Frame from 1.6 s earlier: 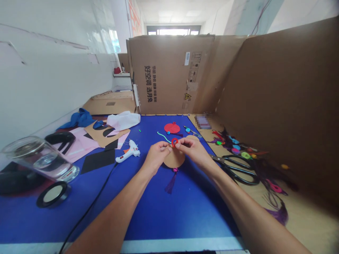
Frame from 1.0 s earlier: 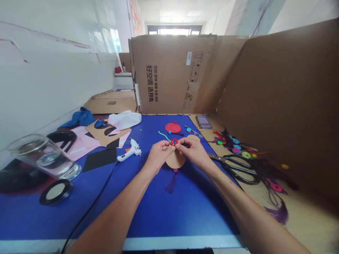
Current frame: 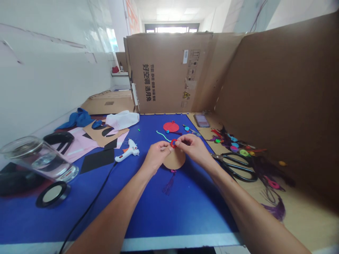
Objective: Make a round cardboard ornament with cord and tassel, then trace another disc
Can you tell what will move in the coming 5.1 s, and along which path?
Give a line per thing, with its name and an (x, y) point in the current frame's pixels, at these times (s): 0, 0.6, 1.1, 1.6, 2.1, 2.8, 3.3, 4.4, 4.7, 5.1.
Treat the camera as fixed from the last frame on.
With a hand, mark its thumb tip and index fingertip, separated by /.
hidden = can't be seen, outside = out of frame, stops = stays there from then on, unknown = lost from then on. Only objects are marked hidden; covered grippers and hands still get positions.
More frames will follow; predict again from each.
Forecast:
purple tassel with pink bead: (169, 183) (169, 184) (170, 185) (169, 182) (169, 181) (169, 177) (168, 180) stops
left hand: (176, 148)/(173, 149) (177, 150)/(175, 148) (177, 151)/(174, 150) (173, 145)/(171, 145) (173, 146)/(173, 144) (172, 144)/(172, 142) (176, 147)/(175, 144) stops
right hand: (175, 142)/(178, 146) (175, 143)/(177, 148) (175, 144)/(178, 149) (176, 142)/(179, 146) (179, 140)/(182, 143) (180, 138)/(183, 141) (179, 140)/(181, 143) (178, 142)/(180, 147) stops

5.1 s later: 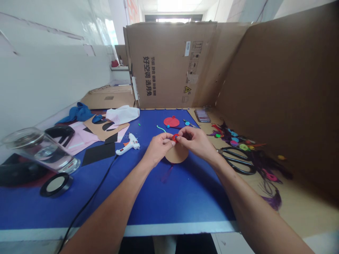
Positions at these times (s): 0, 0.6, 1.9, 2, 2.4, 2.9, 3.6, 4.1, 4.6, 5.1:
red cord loop: (175, 137) (174, 137) (175, 140) (175, 140) (181, 131) (180, 134) (181, 134) (182, 134) (174, 138) (170, 138)
large round cardboard disc: (176, 151) (175, 151) (174, 148) (174, 147) (177, 137) (173, 145) (172, 157) stops
purple tassel with pink bead: (168, 174) (168, 173) (170, 171) (170, 170) (172, 159) (159, 155) (159, 168) (156, 168) stops
left hand: (176, 142)/(176, 140) (176, 142)/(176, 141) (172, 139)/(170, 135) (173, 138)/(170, 134) (180, 142)/(179, 138) (170, 148)/(171, 143) (162, 152)/(163, 148) (151, 157)/(156, 158) (173, 145)/(169, 141) (172, 144)/(171, 147)
right hand: (177, 137)/(179, 140) (175, 137)/(176, 139) (174, 139)/(176, 143) (174, 139)/(176, 144) (181, 130)/(183, 133) (180, 134)/(181, 137) (182, 134)/(183, 136) (182, 133)/(184, 136) (173, 138)/(177, 141) (170, 139)/(174, 143)

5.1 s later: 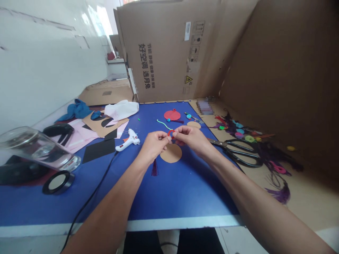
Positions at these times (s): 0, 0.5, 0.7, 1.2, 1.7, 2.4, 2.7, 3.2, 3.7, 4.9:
left hand: (173, 138)/(171, 141) (173, 140)/(170, 143) (174, 142)/(171, 145) (176, 142)/(174, 142) (175, 139)/(175, 142) (177, 139)/(174, 142) (176, 141)/(176, 143) (171, 130)/(173, 135) (175, 133)/(174, 140) (172, 132)/(172, 136)
right hand: (170, 133)/(174, 137) (171, 136)/(173, 137) (170, 137)/(173, 139) (173, 133)/(177, 137) (172, 134)/(177, 137) (177, 134)/(174, 127) (177, 134)/(172, 132) (176, 130)/(178, 134) (174, 129)/(174, 134) (172, 130)/(176, 136)

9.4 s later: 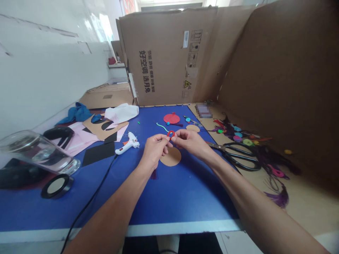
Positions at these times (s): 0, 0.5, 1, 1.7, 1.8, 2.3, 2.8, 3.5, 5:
red cord loop: (171, 135) (172, 135) (171, 135) (172, 136) (172, 138) (173, 138) (171, 135) (161, 128) (173, 142)
left hand: (170, 137)/(170, 141) (172, 138)/(172, 143) (170, 140)/(170, 143) (170, 141)/(170, 145) (170, 142)/(171, 145) (173, 140)/(172, 145) (170, 137)/(169, 141) (160, 132)/(159, 134) (173, 142)/(171, 147)
right hand: (170, 139)/(174, 142) (171, 139)/(177, 142) (172, 136)/(175, 140) (171, 136)/(177, 140) (171, 136)/(175, 139) (171, 136)/(176, 140) (172, 133)/(174, 135) (192, 123)/(192, 121) (170, 138)/(175, 143)

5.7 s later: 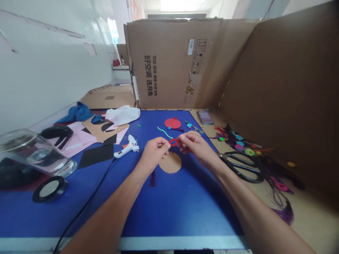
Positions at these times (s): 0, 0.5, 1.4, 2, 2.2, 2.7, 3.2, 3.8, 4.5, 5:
red cord loop: (174, 143) (172, 143) (174, 144) (174, 143) (174, 143) (175, 147) (175, 147) (174, 143) (175, 145) (176, 149)
left hand: (171, 146)/(169, 148) (170, 146)/(168, 148) (171, 146)/(170, 149) (172, 145)/(170, 148) (172, 146)/(170, 148) (175, 148)/(173, 151) (177, 146)/(173, 152) (172, 144)/(171, 149) (175, 146)/(172, 151) (175, 149)/(172, 154)
right hand: (179, 135)/(178, 144) (174, 139)/(178, 147) (170, 145)/(176, 149) (175, 140)/(178, 146) (174, 141)/(179, 146) (173, 141)/(178, 147) (173, 141)/(177, 147) (175, 140)/(179, 145) (176, 141)/(179, 144) (175, 146)/(179, 148)

